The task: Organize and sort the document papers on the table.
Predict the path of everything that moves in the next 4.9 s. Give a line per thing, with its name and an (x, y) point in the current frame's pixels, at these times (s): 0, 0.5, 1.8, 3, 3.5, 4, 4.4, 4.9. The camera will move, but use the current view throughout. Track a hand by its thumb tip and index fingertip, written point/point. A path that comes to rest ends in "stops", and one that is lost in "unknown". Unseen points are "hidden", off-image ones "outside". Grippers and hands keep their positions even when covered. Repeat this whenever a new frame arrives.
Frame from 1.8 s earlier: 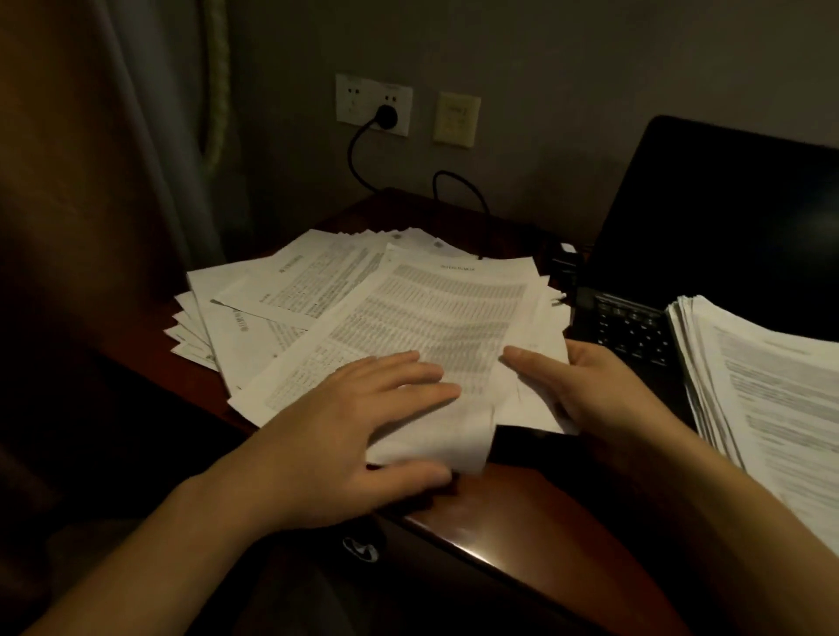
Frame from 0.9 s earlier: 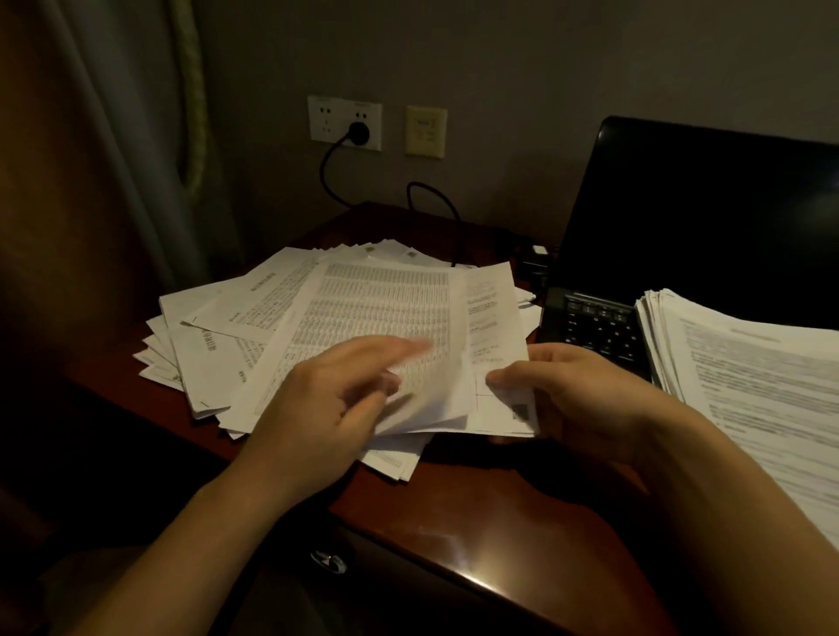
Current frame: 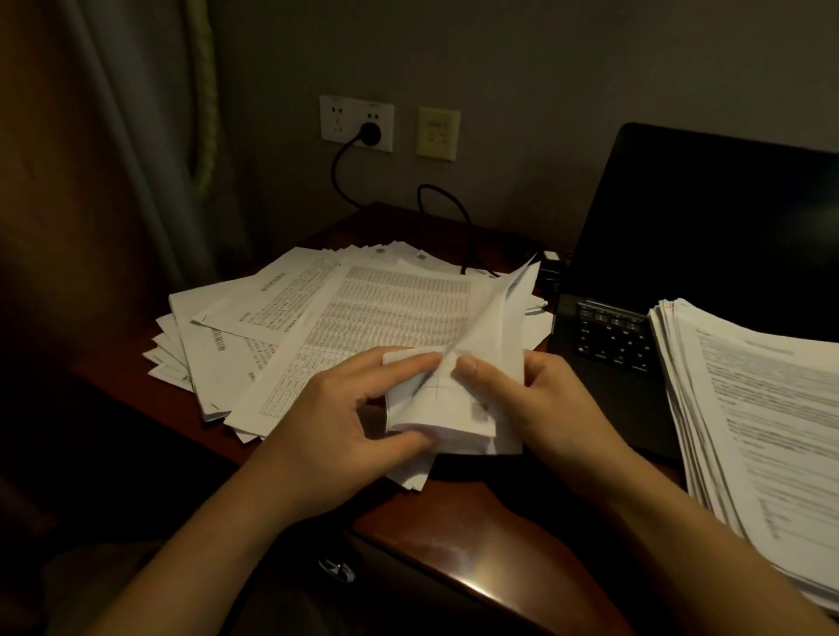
bundle of printed documents: (391, 344) (379, 336) (452, 338) (456, 320) (463, 333) (446, 357) (413, 405) (429, 356)
left hand: (437, 432)/(439, 348) (449, 402)/(430, 297) (347, 319)/(337, 292) (245, 263)/(238, 256) (259, 243)/(269, 239) (313, 268)/(313, 258) (324, 299)/(328, 285) (344, 275)/(287, 224)
right hand: (464, 361)/(452, 361) (480, 346)/(490, 383) (534, 367)/(531, 337) (545, 347)/(543, 312) (543, 369)/(539, 334) (571, 309)/(530, 338) (532, 320)/(507, 326) (509, 362)/(557, 266)

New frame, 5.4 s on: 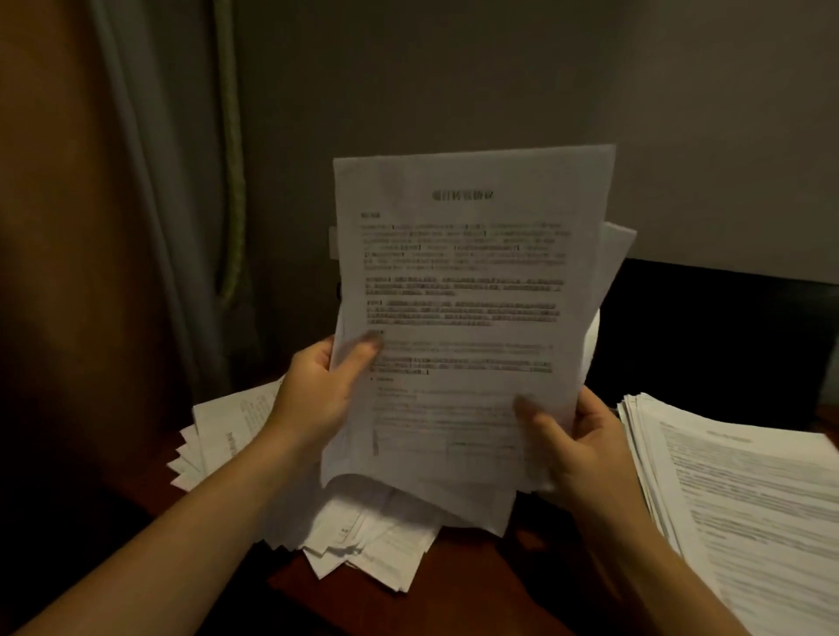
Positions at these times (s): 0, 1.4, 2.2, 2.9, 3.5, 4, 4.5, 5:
bundle of printed documents: (465, 334) (478, 388) outside (620, 512) stops
bundle of printed documents: (243, 420) (243, 420) (243, 420) (243, 420) (243, 420) (306, 426) (331, 432) (324, 432)
left hand: (374, 335)/(383, 336) (414, 394)/(391, 330) (730, 495)/(749, 424) (681, 499)/(640, 435) (394, 451)/(366, 406) (384, 455)/(370, 417) (325, 447)/(327, 471) (346, 450)/(336, 414)
right hand: (520, 406)/(525, 382) (538, 410)/(553, 369) outside (758, 517)/(764, 481) (450, 451)/(448, 446) (430, 406)/(441, 386) (403, 389)/(422, 358) (363, 382)/(381, 361)

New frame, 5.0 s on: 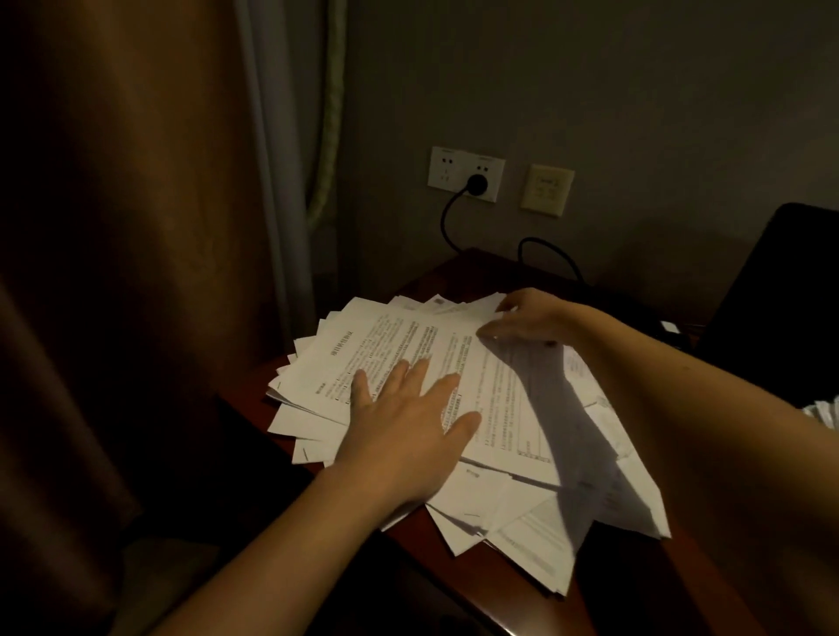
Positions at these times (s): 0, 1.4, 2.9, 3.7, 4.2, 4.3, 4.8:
bundle of printed documents: (439, 380) (588, 475) (665, 523) (616, 503) (614, 500) (617, 502) (610, 496)
left hand: (475, 407)/(456, 363) (558, 458)/(556, 399) (527, 443)/(593, 411) (587, 557)/(605, 482) (591, 566)/(613, 490) (589, 548)/(606, 475) (594, 570)/(623, 468)
right hand: (479, 330)/(495, 309) (638, 454)/(672, 437) (622, 541)/(632, 408) (595, 508)/(634, 399) (597, 513)/(634, 403) (598, 508)/(632, 403) (597, 504)/(633, 408)

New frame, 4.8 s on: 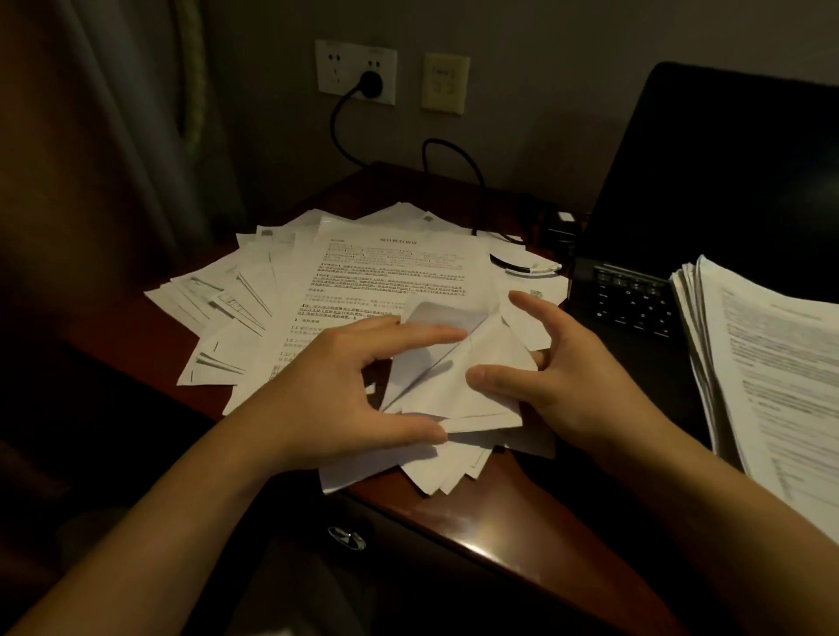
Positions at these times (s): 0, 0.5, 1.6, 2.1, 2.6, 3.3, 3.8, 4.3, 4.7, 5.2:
bundle of printed documents: (380, 324) (381, 325) (374, 312) (467, 342) (502, 247) (499, 236) (532, 202) (793, 334) outside (826, 395)
left hand: (449, 428)/(471, 330) (439, 393)/(461, 325) (409, 348)/(432, 310) (509, 408)/(482, 258) (400, 198)/(412, 210) (394, 156)/(392, 138) (408, 200)/(424, 171) (689, 300)/(701, 193) (823, 371)/outside (776, 388)/(755, 329)
right hand: (467, 376)/(506, 284) (475, 381)/(506, 281) (517, 315)/(543, 269) (531, 330)/(518, 307) (588, 273)/(583, 239) (595, 227)/(603, 205) (609, 272)/(625, 228) outside outside outside

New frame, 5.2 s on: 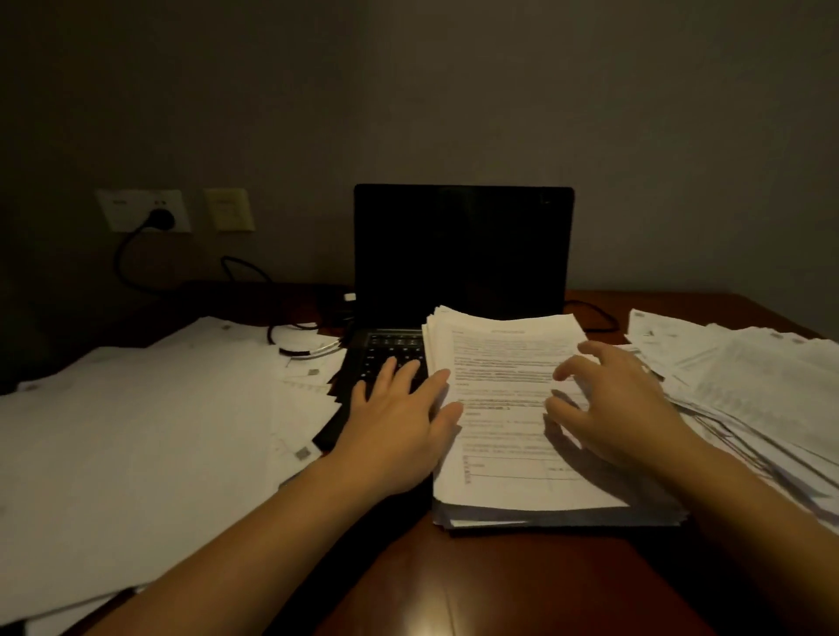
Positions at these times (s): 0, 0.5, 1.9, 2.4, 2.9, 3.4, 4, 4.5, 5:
bundle of printed documents: (144, 446) (144, 446) (217, 418) (213, 386) (205, 351) (230, 408) (227, 408) (211, 402) (199, 392)
left hand: (454, 399)/(447, 358) (235, 409)/(232, 377) (87, 404)/(115, 399) outside/(50, 320) (91, 328)/(138, 321) (171, 396)/(166, 345) outside (55, 402)/(69, 401) outside/(30, 374)
right hand: (538, 399)/(545, 373) (307, 384)/(305, 387) (296, 385)/(310, 373) (340, 397)/(316, 386) (360, 313)/(315, 350) (298, 401)/(300, 376) (298, 388)/(298, 385) (298, 372)/(295, 379) (286, 369)/(286, 368)

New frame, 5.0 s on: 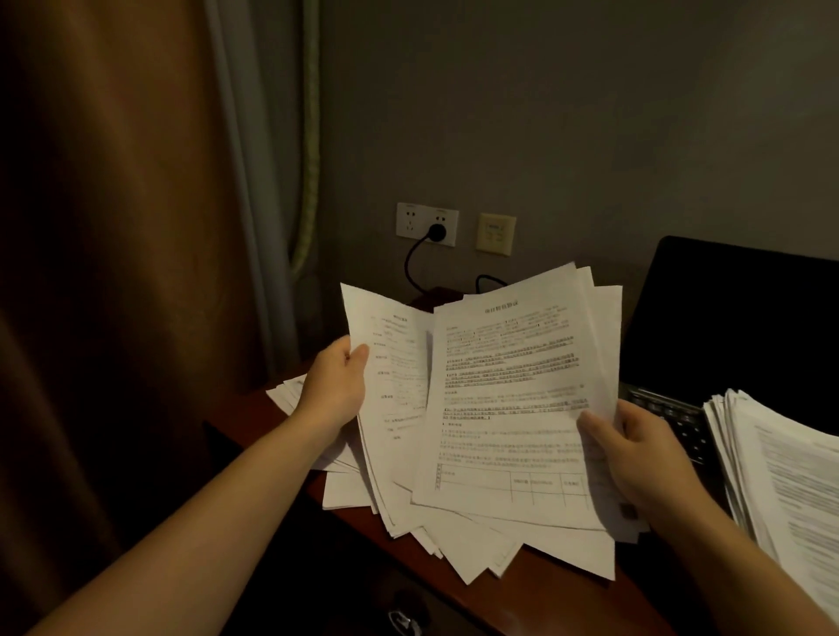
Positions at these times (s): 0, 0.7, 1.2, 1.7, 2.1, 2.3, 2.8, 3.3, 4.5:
bundle of printed documents: (509, 407) (561, 340) (590, 326) (593, 327) (569, 346) (579, 331) (560, 349) (814, 468) outside
left hand: (368, 343)/(378, 345) (437, 270)/(449, 272) (472, 262)/(465, 261) (500, 312)/(465, 296) (513, 330)/(501, 294) (519, 335)/(517, 314) (507, 383)/(508, 366) (723, 461)/(721, 411) (829, 522)/(784, 480)
right hand: (581, 410)/(576, 408) (641, 373)/(627, 362) (650, 364)/(640, 362) (665, 360)/(661, 347) (624, 370)/(647, 339) (622, 370)/(654, 339) (596, 392)/(621, 358) outside outside

